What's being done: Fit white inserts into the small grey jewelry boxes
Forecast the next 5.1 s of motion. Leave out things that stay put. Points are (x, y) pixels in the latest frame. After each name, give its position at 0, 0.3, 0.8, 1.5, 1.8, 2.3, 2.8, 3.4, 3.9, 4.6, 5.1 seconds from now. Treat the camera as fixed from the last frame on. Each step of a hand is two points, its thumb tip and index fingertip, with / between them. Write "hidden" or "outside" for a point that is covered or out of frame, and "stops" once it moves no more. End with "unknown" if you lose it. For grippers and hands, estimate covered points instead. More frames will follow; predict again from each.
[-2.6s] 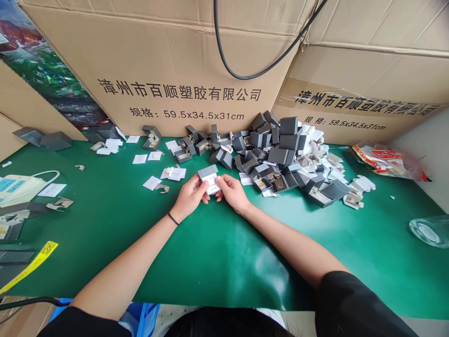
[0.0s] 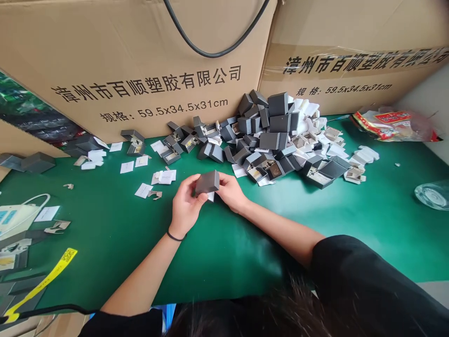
small grey jewelry box: (207, 183) (210, 186) (206, 184) (230, 139) (339, 86) (312, 96) (297, 102) stops
left hand: (205, 192)/(200, 177) (209, 197)/(201, 181) (204, 191)/(199, 176) (218, 140)/(220, 129) (344, 98)/(331, 73) (324, 97)/(322, 95) (263, 157)/(271, 151) (183, 191)/(188, 199) (176, 185)/(172, 171) (173, 182)/(163, 161) (168, 183)/(169, 176)
right hand: (209, 183)/(211, 187) (207, 189)/(212, 190) (201, 188)/(200, 183) (228, 150)/(233, 119) (327, 95)/(350, 65) (323, 125)/(328, 111) (302, 154)/(298, 170) (205, 177)/(214, 188) (173, 180)/(174, 187) (171, 181)/(170, 187) (169, 186)/(172, 190)

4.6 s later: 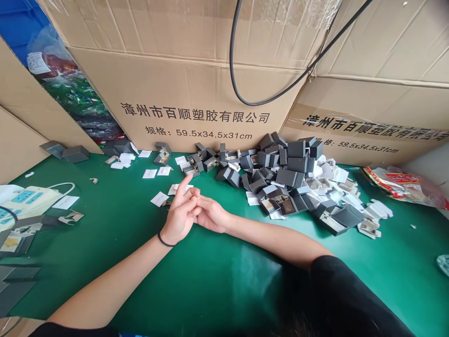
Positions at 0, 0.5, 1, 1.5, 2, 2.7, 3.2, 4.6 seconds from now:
small grey jewelry box: (230, 176) (230, 176) (230, 176) (230, 176) (205, 188) (206, 191) (220, 194) (224, 200)
flat white lid liner card: hidden hidden hidden hidden (237, 189) (224, 195) (226, 195) (222, 201)
left hand: (198, 197)/(192, 176) (192, 196)/(194, 190) (213, 193)/(218, 194) (231, 186)/(231, 171) (199, 177)/(216, 185) (201, 183)/(218, 189) (213, 194)/(222, 194) (219, 195)/(225, 190)
right hand: (193, 195)/(191, 201) (191, 199)/(191, 204) (207, 205)/(207, 207) (252, 201)/(250, 202) (241, 187)/(237, 186) (229, 197)/(224, 195) (233, 199)/(228, 197) (227, 203)/(224, 199)

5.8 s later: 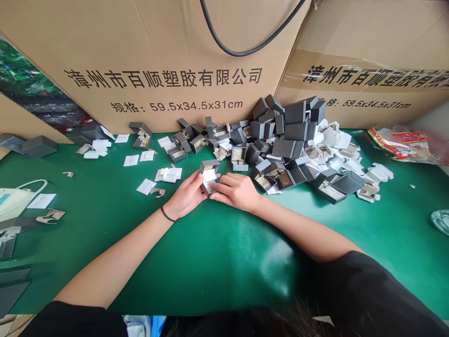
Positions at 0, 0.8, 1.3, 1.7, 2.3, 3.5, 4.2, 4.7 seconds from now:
small grey jewelry box: (210, 178) (209, 177) (209, 179) (210, 180) (209, 180) (206, 184) (161, 169) (119, 177)
flat white lid liner card: (209, 175) (208, 175) (208, 177) (208, 176) (208, 175) (204, 180) (161, 169) (123, 176)
left hand: (204, 174)/(213, 169) (203, 173)/(211, 168) (202, 173)/(211, 171) (205, 175)/(211, 170) (203, 175)/(208, 173) (206, 178)/(206, 173) (157, 164)/(159, 161) (116, 167)/(121, 161)
right hand: (211, 199)/(213, 187) (209, 198)/(210, 187) (211, 192)/(210, 178) (212, 187)/(210, 172) (215, 184)/(211, 172) (212, 189)/(205, 177) (198, 177)/(196, 177) (166, 180)/(166, 177)

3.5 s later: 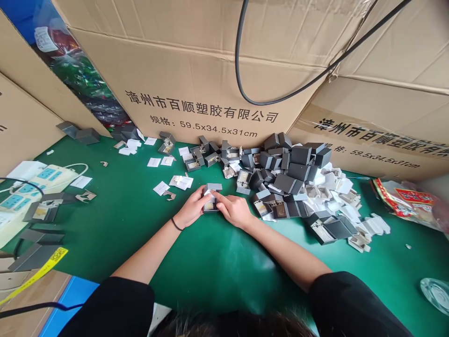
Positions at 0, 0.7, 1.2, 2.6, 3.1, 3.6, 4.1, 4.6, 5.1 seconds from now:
small grey jewelry box: (211, 198) (178, 179) (146, 179) (192, 193) (190, 194) (207, 194) (207, 194) (210, 195) (212, 198)
flat white lid liner card: (210, 195) (178, 179) (149, 179) (210, 191) (211, 190) (230, 179) (209, 189) (208, 193) (211, 195)
left hand: (212, 194)/(213, 189) (176, 175)/(178, 172) (146, 171)/(151, 168) (193, 185)/(200, 182) (193, 186)/(198, 184) (200, 185)/(211, 182) (202, 188)/(209, 184) (204, 189)/(209, 186) (206, 192)/(211, 187)
right hand: (216, 204)/(212, 191) (206, 191)/(204, 190) (180, 187)/(180, 184) (211, 193)/(214, 176) (212, 193)/(212, 193) (231, 182)/(229, 180) (220, 186)/(216, 186) (215, 191)/(211, 189) (217, 190)/(218, 184)

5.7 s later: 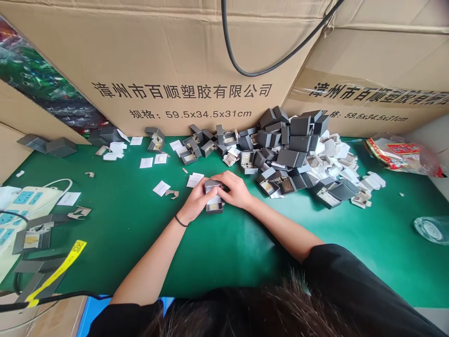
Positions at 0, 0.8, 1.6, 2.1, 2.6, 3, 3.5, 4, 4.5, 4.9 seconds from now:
small grey jewelry box: (213, 197) (199, 194) (199, 187) (198, 191) (196, 189) (194, 187) (205, 186) (202, 180) (205, 180) (206, 180)
flat white lid liner card: (213, 192) (199, 189) (201, 183) (199, 186) (196, 185) (193, 183) (203, 186) hidden hidden hidden
folded white box insert: hidden (222, 148) (212, 174) (212, 173) (210, 175) (218, 175) (225, 167) (221, 167) (212, 178) (212, 181)
left hand: (216, 190)/(215, 185) (202, 182)/(210, 178) (196, 173)/(203, 173) (197, 177)/(204, 176) (198, 178)/(204, 176) (194, 177)/(199, 171) (201, 184)/(196, 167) (202, 185)/(195, 163) (207, 188)/(200, 165) (207, 187)/(201, 165)
right hand: (215, 188)/(210, 181) (225, 154)/(225, 154) (214, 179)/(216, 173) (213, 182)/(213, 174) (212, 181)/(213, 176) (220, 172)/(214, 174) (231, 163)/(220, 167) (220, 174)/(220, 162) (212, 187)/(209, 173) (212, 190)/(208, 175)

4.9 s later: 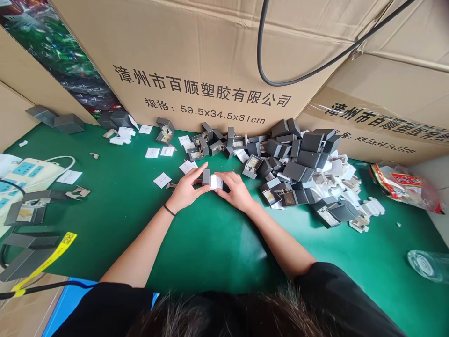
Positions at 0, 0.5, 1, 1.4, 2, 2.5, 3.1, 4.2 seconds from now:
small grey jewelry box: (211, 180) (210, 180) (210, 180) (211, 180) (211, 180) (209, 179) (208, 179) (218, 189)
folded white box insert: (216, 182) (215, 181) (214, 181) (216, 182) (216, 182) (213, 184) hidden (222, 195)
left hand: (212, 187)/(209, 164) (212, 187)/(209, 163) (210, 186)/(207, 163) (211, 185)/(207, 163) (211, 186)/(208, 162) (212, 185)/(209, 162) (212, 186)/(210, 163) (215, 193)/(216, 170)
right hand: (216, 190)/(213, 174) (216, 190)/(215, 186) (219, 189)/(218, 184) (214, 188)/(215, 177) (214, 188)/(211, 179) (215, 189)/(210, 187) (214, 188)/(209, 185) (224, 187)/(221, 192)

